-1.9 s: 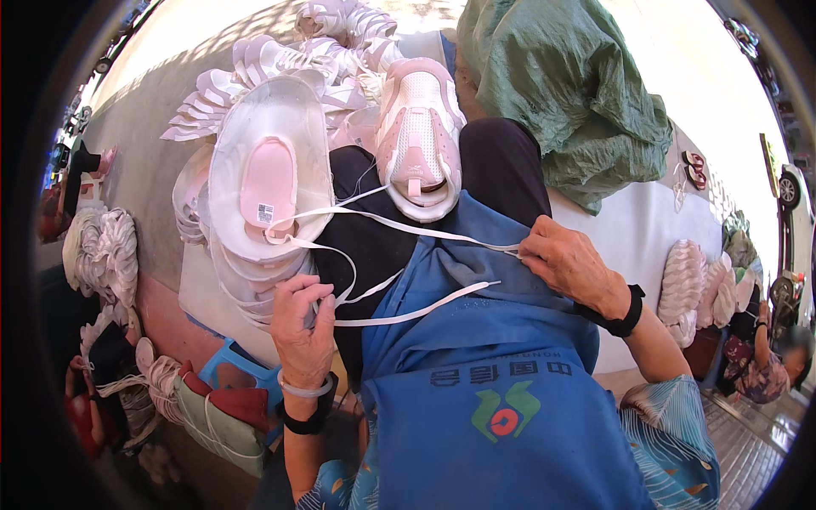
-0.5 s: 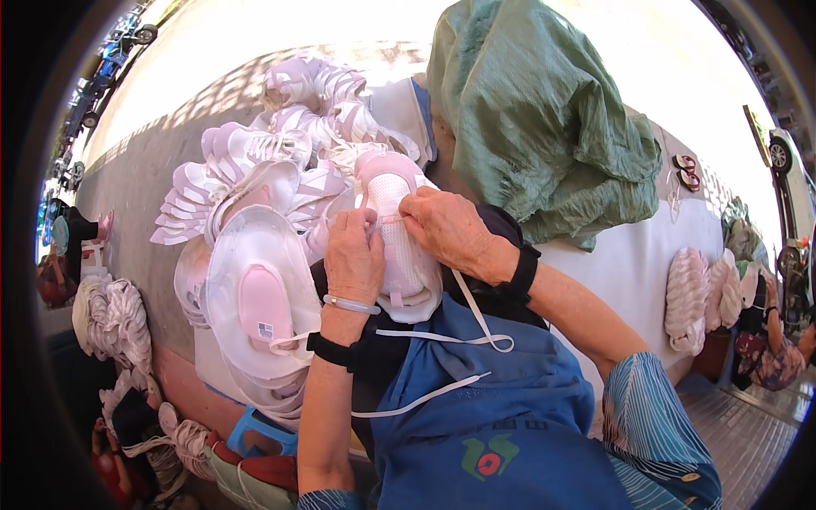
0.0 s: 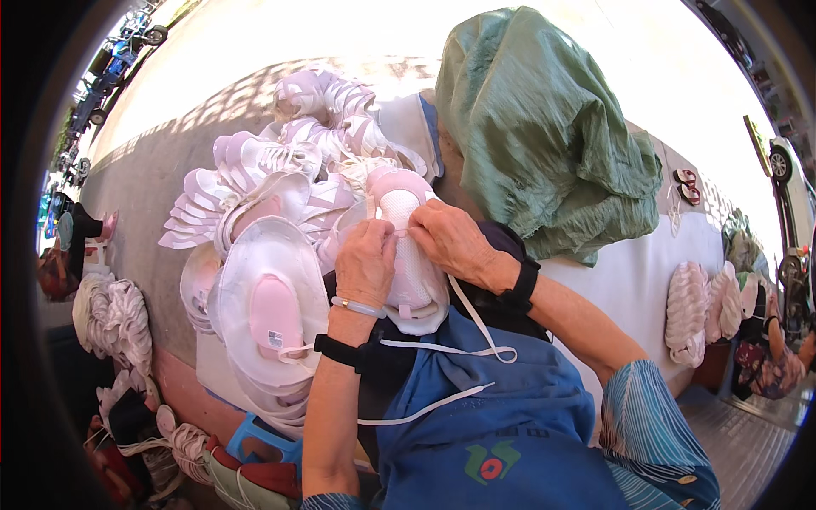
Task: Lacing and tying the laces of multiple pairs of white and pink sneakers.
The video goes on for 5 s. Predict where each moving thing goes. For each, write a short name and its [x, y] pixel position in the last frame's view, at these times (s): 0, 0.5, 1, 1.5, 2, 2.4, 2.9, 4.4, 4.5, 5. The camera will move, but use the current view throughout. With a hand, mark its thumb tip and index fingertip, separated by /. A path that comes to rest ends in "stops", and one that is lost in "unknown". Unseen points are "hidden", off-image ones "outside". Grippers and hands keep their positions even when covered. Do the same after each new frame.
white flat shoelace: [464, 301] [463, 300] [465, 302] [463, 301] [464, 308] [460, 305] [462, 310] [465, 325] stops

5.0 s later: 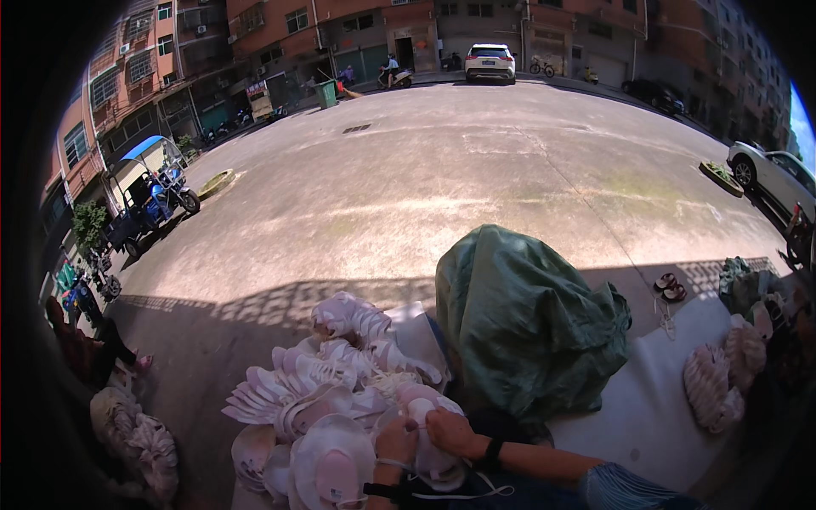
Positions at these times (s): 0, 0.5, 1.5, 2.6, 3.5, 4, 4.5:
white flat shoelace: [485, 481] [483, 480] [468, 465] [414, 482] [399, 480] [416, 487] [430, 490]
left hand: [417, 430]/[412, 425] [418, 431]/[413, 427] [412, 433]/[406, 432] [397, 455]/[400, 458] [385, 461]/[396, 460] [388, 469]/[401, 469] [409, 471]/[420, 474]
right hand: [431, 425]/[432, 422] [430, 426]/[433, 425] [422, 430]/[414, 422] [422, 467]/[422, 470] outside [410, 465]/[400, 458] [417, 463]/[410, 457]

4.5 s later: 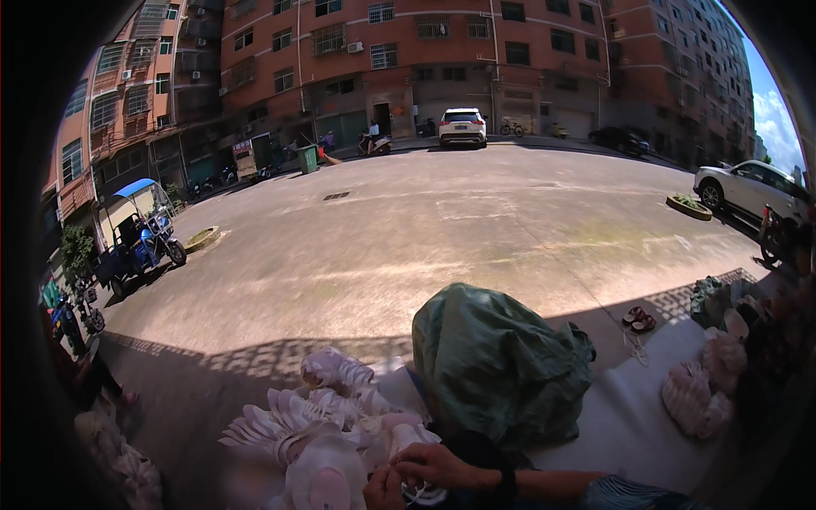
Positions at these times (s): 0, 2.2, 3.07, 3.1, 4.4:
white flat shoelace: [413, 490] [518, 448] [426, 496] [425, 496] [415, 489]
left hand: [393, 470]/[403, 476] [419, 445]/[435, 447] [388, 465]/[396, 469] [389, 465]/[396, 469] [418, 505]/outside
right hand: [401, 465]/[394, 464] [740, 314]/[739, 322] [431, 468]/[436, 464] [431, 469]/[436, 465] [446, 480]/[434, 464]

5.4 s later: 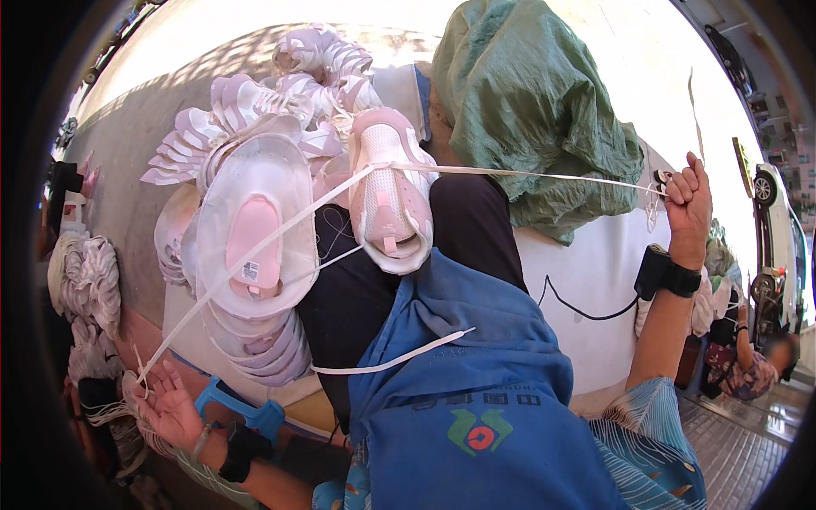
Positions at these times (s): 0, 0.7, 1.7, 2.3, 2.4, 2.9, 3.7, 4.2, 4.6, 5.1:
left hand: [141, 395]/[138, 377] [293, 284]/[301, 268] [342, 175]/[338, 178] [347, 181]/[341, 183] [343, 174]/[337, 175] [344, 186]/[341, 191] [350, 177]/[347, 179] [356, 169]/[353, 171] stops
right hand: [697, 160]/[686, 153] [478, 267]/[483, 254] [403, 173]/[408, 168] [424, 169]/[423, 164] [425, 159]/[423, 151] [465, 301]/[467, 290] [436, 176]/[429, 174] [416, 171]/[419, 169] [420, 178]/[420, 169] [420, 182]/[420, 178]

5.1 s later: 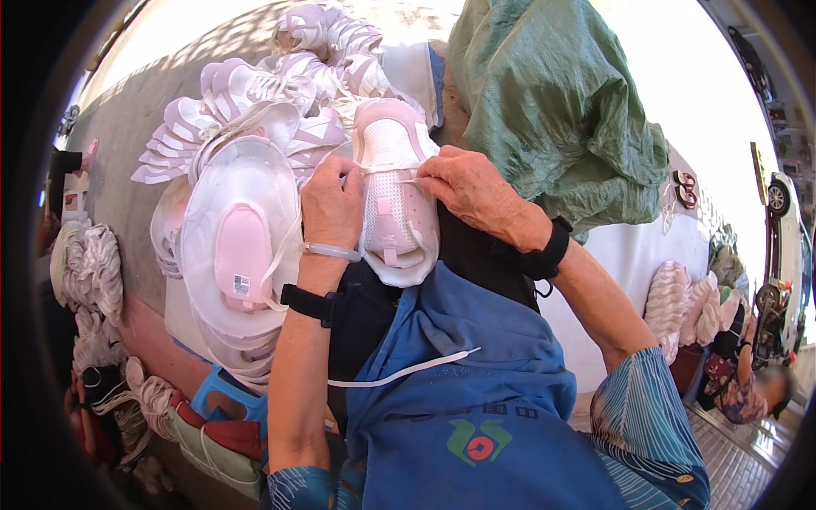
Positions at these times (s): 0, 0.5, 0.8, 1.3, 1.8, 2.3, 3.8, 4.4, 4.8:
left hand: [355, 169]/[350, 168] [365, 190]/[353, 169] [357, 195]/[355, 171] [356, 194]/[360, 172] [356, 190]/[358, 171] [359, 193]/[356, 173] [369, 190]/[362, 173] [390, 176]/[371, 175] [395, 177]/[372, 173]
right hand: [426, 187]/[427, 181] [420, 168]/[423, 165] [417, 162]/[425, 164] [415, 163]/[422, 163] [414, 162]/[425, 165] [414, 162]/[424, 167] [399, 202]/[411, 186] [406, 193]/[413, 182] [409, 187]/[413, 178]

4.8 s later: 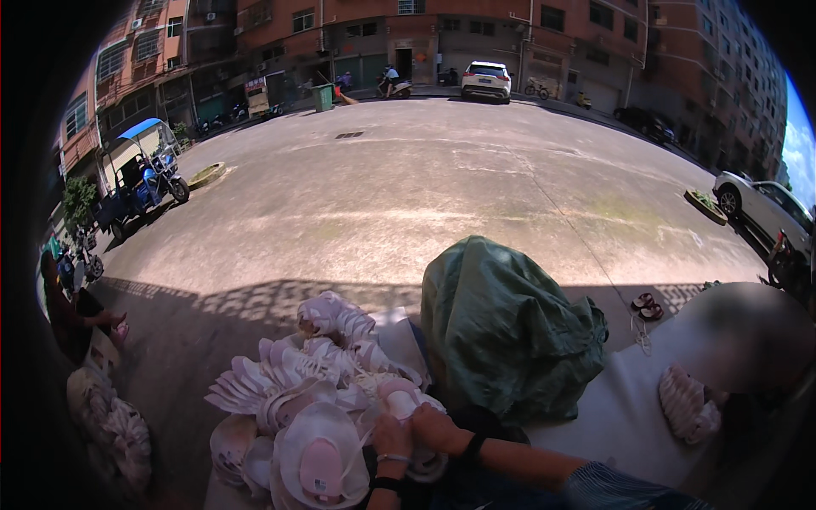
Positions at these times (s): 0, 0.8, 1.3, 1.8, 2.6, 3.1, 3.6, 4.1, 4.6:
right hand: [419, 426]/[421, 420] [418, 426]/[414, 415] [416, 412]/[418, 409] [411, 410]/[417, 410] [421, 410]/[421, 410] [414, 419]/[415, 409] [423, 422]/[423, 417] stops

